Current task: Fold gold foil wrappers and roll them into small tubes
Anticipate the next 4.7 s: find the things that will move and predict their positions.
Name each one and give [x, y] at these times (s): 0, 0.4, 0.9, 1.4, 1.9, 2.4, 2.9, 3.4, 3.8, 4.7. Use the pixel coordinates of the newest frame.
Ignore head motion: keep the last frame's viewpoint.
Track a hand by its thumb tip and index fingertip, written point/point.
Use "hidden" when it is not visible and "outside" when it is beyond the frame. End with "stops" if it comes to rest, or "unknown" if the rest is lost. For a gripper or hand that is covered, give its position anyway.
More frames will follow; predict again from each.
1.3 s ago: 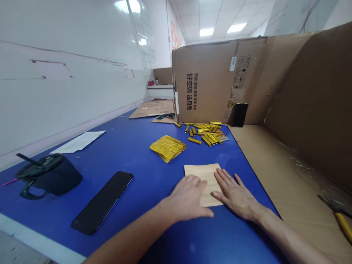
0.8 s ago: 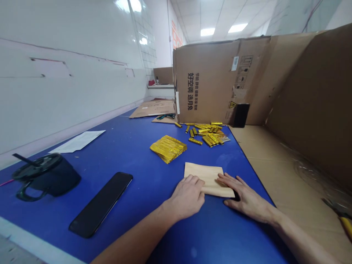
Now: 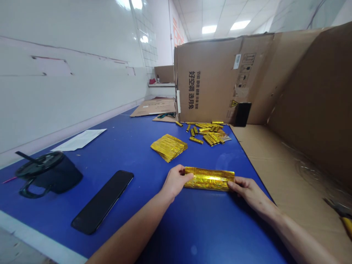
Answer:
gold foil sheet with tan backing: [209, 179] [216, 164] [209, 173] [210, 177] [211, 179] [212, 182] [213, 183] [214, 186] [213, 188] [209, 189]
left hand: [193, 174]/[190, 173] [191, 165]/[187, 166] [197, 173]/[196, 167] [197, 173]/[198, 169] [195, 173]/[187, 158] [192, 170]/[193, 173] [192, 174]/[193, 179] [197, 178]/[197, 184] [200, 182]/[202, 174] [234, 238]/[226, 195]
right hand: [227, 181]/[228, 190] [232, 175]/[231, 180] [226, 181]/[221, 185] [229, 177]/[225, 168] [230, 178]/[226, 182] [229, 179]/[223, 183] [230, 177]/[228, 182] [232, 174]/[231, 182] [229, 177]/[228, 184] [227, 180]/[228, 186]

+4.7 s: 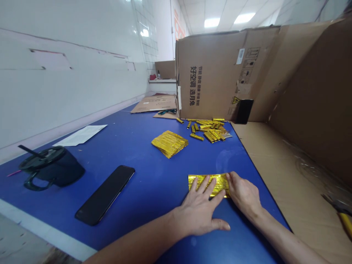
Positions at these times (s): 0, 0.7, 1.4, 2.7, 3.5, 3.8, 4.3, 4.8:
left hand: [233, 231]/[225, 190] [232, 230]/[226, 191] [227, 221]/[219, 186] unknown
right hand: [227, 176]/[228, 182] [228, 179]/[229, 182] [228, 181]/[229, 182] [212, 195]/[212, 174] [213, 196]/[213, 175] [212, 195]/[213, 174] [200, 205]/[202, 177] [206, 212]/[205, 183]

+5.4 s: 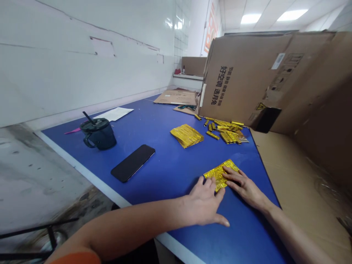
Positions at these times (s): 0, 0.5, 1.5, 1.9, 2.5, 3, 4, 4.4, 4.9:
gold foil sheet with tan backing: [221, 175] [221, 174] [219, 178] [217, 185] [216, 183] [213, 179] [218, 176] stops
left hand: [232, 226]/[224, 188] [236, 224]/[226, 193] [231, 206]/[222, 197] [221, 208]/[222, 197] [223, 209]/[224, 196] [228, 216]/[224, 198] unknown
right hand: [226, 182]/[220, 174] [223, 183]/[218, 174] [221, 175]/[217, 163] [221, 172]/[222, 160] [221, 184]/[216, 172] [217, 169]/[220, 157] [224, 188]/[224, 178] [215, 195]/[220, 175] [231, 190]/[232, 175]

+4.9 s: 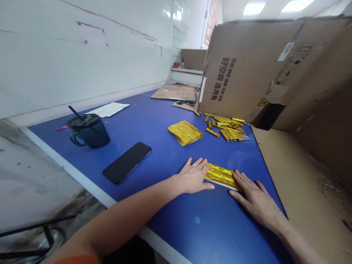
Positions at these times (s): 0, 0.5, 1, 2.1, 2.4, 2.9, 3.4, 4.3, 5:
gold foil sheet with tan backing: [219, 175] [219, 175] [220, 174] [219, 171] [220, 173] [220, 172] [219, 171] [218, 170] [215, 184]
left hand: [214, 188]/[209, 165] [233, 208]/[229, 197] [215, 189]/[214, 167] [201, 172]/[202, 171] [203, 172]/[202, 171] [201, 170]/[199, 172] [200, 171]/[199, 169] [199, 165]/[198, 162] [209, 177]/[208, 170]
right hand: [232, 190]/[233, 174] [239, 183]/[232, 178] [243, 177]/[240, 174] [238, 182]/[238, 185] [239, 180]/[239, 186] [236, 179]/[236, 185] [235, 180]/[235, 183] [228, 187]/[226, 187] [203, 213]/[202, 209]

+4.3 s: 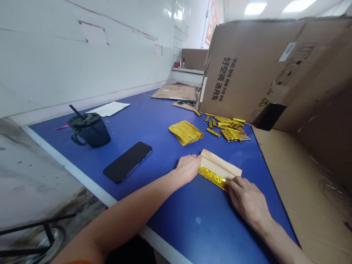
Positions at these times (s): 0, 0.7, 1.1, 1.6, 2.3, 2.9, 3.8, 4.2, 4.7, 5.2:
gold foil sheet with tan backing: [218, 170] [215, 184] [214, 186] [216, 189] [210, 188] stops
left hand: [199, 165]/[199, 162] [210, 177]/[209, 170] [212, 186]/[211, 166] unknown
right hand: [229, 187]/[227, 187] [204, 213]/[203, 209] [214, 198]/[209, 185] [226, 188]/[230, 177] [215, 198]/[216, 174] [208, 203]/[211, 178] [212, 209]/[209, 183] [214, 211]/[208, 185] [212, 212]/[209, 185] [210, 215]/[208, 185]

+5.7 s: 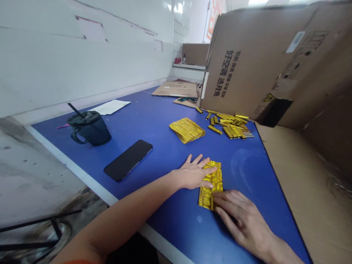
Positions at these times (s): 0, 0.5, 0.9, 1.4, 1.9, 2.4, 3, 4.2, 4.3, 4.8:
gold foil sheet with tan backing: [211, 185] [211, 184] [212, 182] [213, 180] [215, 178] [220, 177] [215, 178] [217, 176] stops
right hand: [220, 210]/[208, 200] [212, 220]/[204, 211] [211, 221]/[206, 214] [216, 207]/[212, 205] [232, 185]/[228, 179] [207, 194]/[212, 170] [218, 194]/[224, 172] [218, 192]/[226, 173] [218, 193]/[226, 173] [194, 180]/[202, 160]

